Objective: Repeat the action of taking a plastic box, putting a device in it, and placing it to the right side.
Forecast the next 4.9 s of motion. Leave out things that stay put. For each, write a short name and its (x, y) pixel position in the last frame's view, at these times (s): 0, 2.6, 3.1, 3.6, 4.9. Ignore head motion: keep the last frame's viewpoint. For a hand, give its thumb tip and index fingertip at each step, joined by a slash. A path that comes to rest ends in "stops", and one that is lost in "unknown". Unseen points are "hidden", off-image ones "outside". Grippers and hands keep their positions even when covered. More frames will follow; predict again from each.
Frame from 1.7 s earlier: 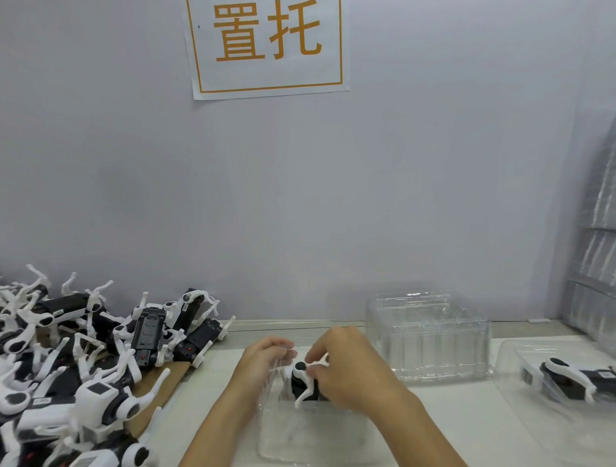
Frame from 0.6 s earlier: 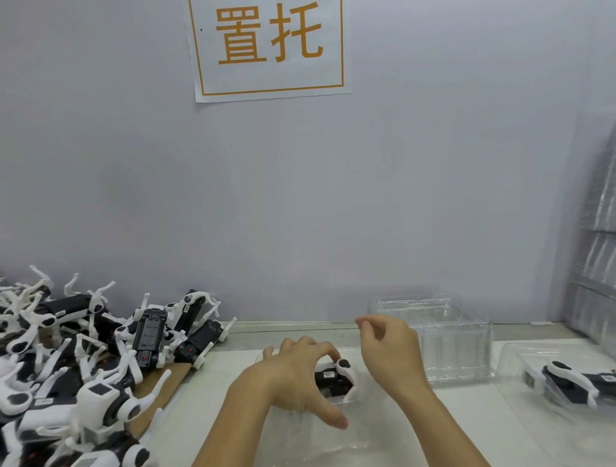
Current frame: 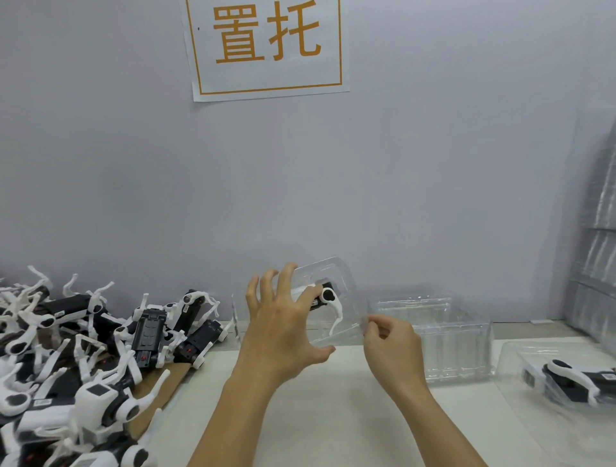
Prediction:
black and white robot dog: (310, 302) (302, 312) (304, 388) (338, 397) (510, 391)
clear plastic tray: (300, 306) (286, 309) (301, 407) (341, 412) (515, 411)
black and white robot dog: (581, 381) (581, 381) (581, 381) (581, 381) (593, 375)
clear plastic tray: (564, 396) (564, 396) (564, 396) (564, 396) (577, 381)
left hand: (335, 347)/(322, 288) (238, 285)/(315, 279) (323, 400)/(330, 362) (324, 334)/(325, 324) (273, 354)/(285, 355)
right hand: (371, 323)/(353, 326) (312, 309)/(316, 271) (396, 283)/(378, 252) (360, 299)/(340, 283) (423, 378)/(387, 354)

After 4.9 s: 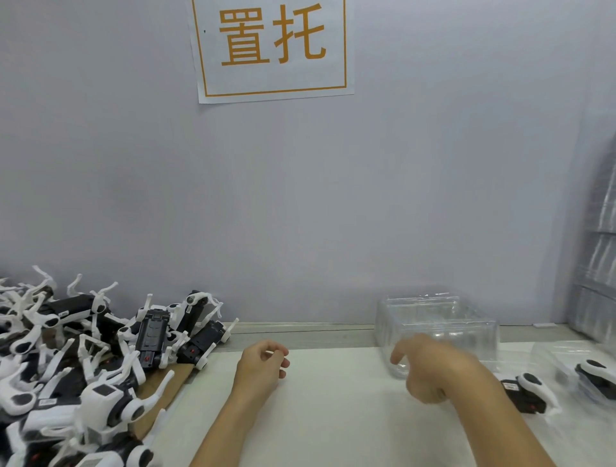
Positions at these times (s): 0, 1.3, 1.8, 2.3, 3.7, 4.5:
black and white robot dog: (515, 395) (590, 392) stops
clear plastic tray: (520, 414) (573, 404) stops
clear plastic tray: hidden hidden hidden (347, 321) (311, 325) (329, 410)
stack of clear plastic trays: (436, 335) (437, 336) (368, 359) (371, 359) (382, 332) (382, 332)
left hand: (276, 356)/(288, 356) (283, 357)/(293, 359) (301, 350)/(307, 365) (298, 320)/(313, 336) (272, 298)/(278, 296) (232, 349)/(237, 345)
right hand: (427, 380)/(390, 356) (396, 339)/(389, 307) (334, 344)/(317, 329) (335, 324)/(323, 308) (318, 307)/(302, 297) (353, 370)/(348, 348)

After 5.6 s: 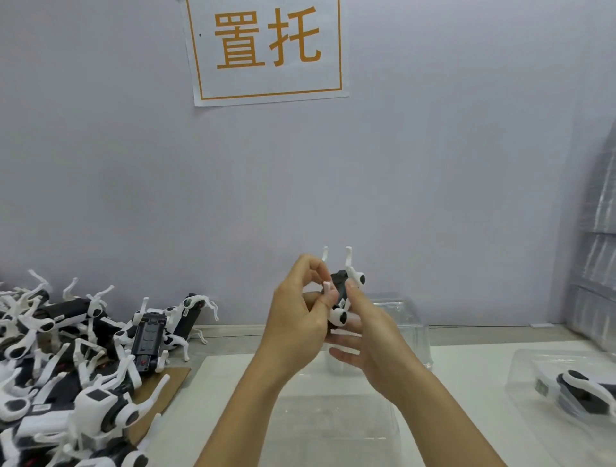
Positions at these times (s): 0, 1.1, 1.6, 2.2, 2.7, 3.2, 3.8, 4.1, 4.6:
black and white robot dog: (340, 294) (317, 377) (318, 385) (321, 392) (325, 393) (327, 396) (330, 387) stops
left hand: (332, 288)/(332, 287) (293, 362)/(303, 365) (299, 359)/(304, 362) (291, 375)/(296, 363) (312, 391)/(309, 374) (310, 378)/(305, 375) (331, 373)/(324, 365) (332, 372)/(323, 368) (329, 364)/(318, 355)
right hand: (341, 282)/(318, 302) (325, 385)/(313, 361) (327, 390)/(316, 365) (324, 395)/(315, 363) (325, 398)/(318, 361) (347, 384)/(357, 372) (354, 365)/(369, 375) (347, 372)/(358, 372) (356, 398)/(355, 366)

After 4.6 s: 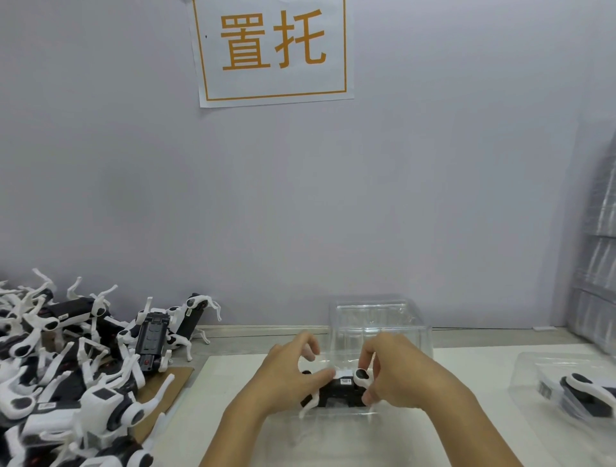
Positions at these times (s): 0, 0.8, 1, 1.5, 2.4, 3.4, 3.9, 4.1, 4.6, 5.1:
black and white robot dog: (337, 390) (328, 393) (330, 392) (331, 394) (344, 330) (303, 283) (313, 303) (334, 367) (377, 392) (441, 390)
clear plastic tray: (333, 421) (331, 422) (331, 422) (331, 422) (352, 331) (289, 286) (303, 310) (326, 377) (372, 408) (447, 407)
left hand: (333, 365)/(321, 356) (303, 320)/(319, 342) (301, 321)/(317, 344) (331, 351)/(326, 351) (355, 382)/(351, 310) (276, 280)/(295, 272) (273, 297)/(304, 290) (331, 369)/(341, 341) (321, 316)/(318, 317) (254, 333)/(261, 329)
right hand: (360, 400)/(358, 368) (293, 392)/(286, 373) (322, 372)/(308, 354) (336, 369)/(330, 372) (405, 296)/(396, 288) (410, 295)/(398, 275) (407, 297)/(394, 282) (427, 294)/(411, 280) (373, 301)/(350, 301) (301, 371)/(311, 344)

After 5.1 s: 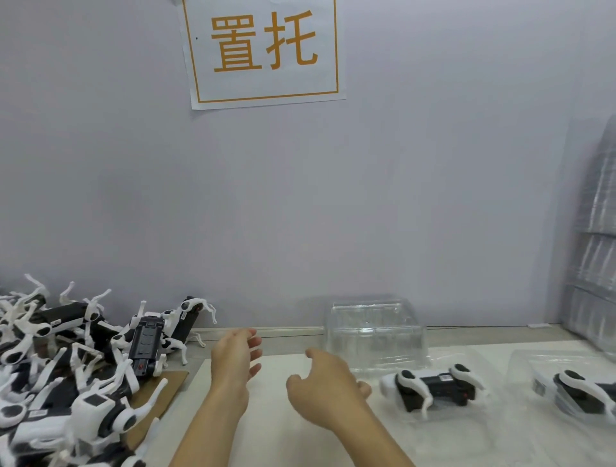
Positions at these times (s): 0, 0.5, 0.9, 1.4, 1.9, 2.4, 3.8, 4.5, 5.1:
clear plastic tray: (570, 405) (582, 400) hidden hidden hidden hidden hidden hidden hidden
black and white robot dog: (435, 389) (479, 387) (555, 392) stops
clear plastic tray: (441, 406) (482, 405) (543, 404) stops
stack of clear plastic trays: (374, 335) (374, 335) (374, 335) (374, 335) (355, 313) (341, 329) (340, 328) (334, 326) (269, 334)
clear plastic tray: hidden hidden hidden hidden hidden hidden hidden (343, 320) (398, 295)
left hand: (249, 335)/(256, 331) (264, 340)/(271, 340) (268, 346)/(277, 344) (272, 349)/(281, 347) (295, 359)/(310, 348) (326, 326)/(335, 322) (318, 321)/(327, 319) (314, 320)/(324, 319) (258, 357)/(269, 359)
right hand: (295, 372)/(305, 346) (352, 358)/(355, 345) (420, 356)/(412, 353) (362, 351)/(363, 312) (362, 308)/(367, 309) (356, 304)/(359, 306) (355, 306)/(357, 308) (357, 304)/(359, 299) (419, 280)/(416, 279)

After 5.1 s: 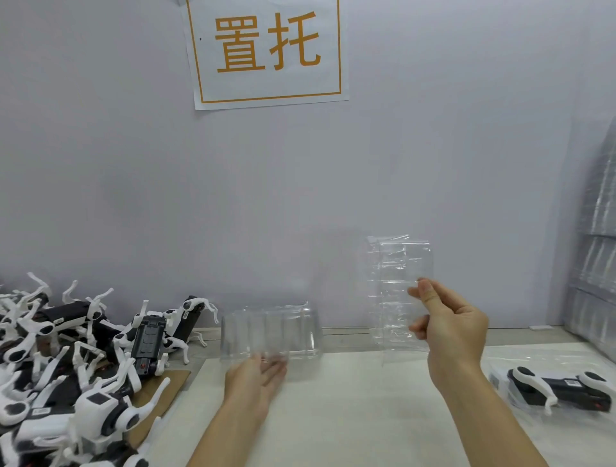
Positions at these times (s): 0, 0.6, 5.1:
stack of clear plastic trays: (270, 334) (278, 350) (278, 350)
clear plastic tray: (400, 297) (345, 309) (375, 414)
black and white robot dog: (103, 411) (103, 411) (310, 334)
left hand: (260, 357)/(270, 360) (341, 314)/(341, 312) (294, 338)/(305, 348)
right hand: (422, 282)/(418, 280) (359, 298)/(359, 294) (336, 307)/(334, 308)

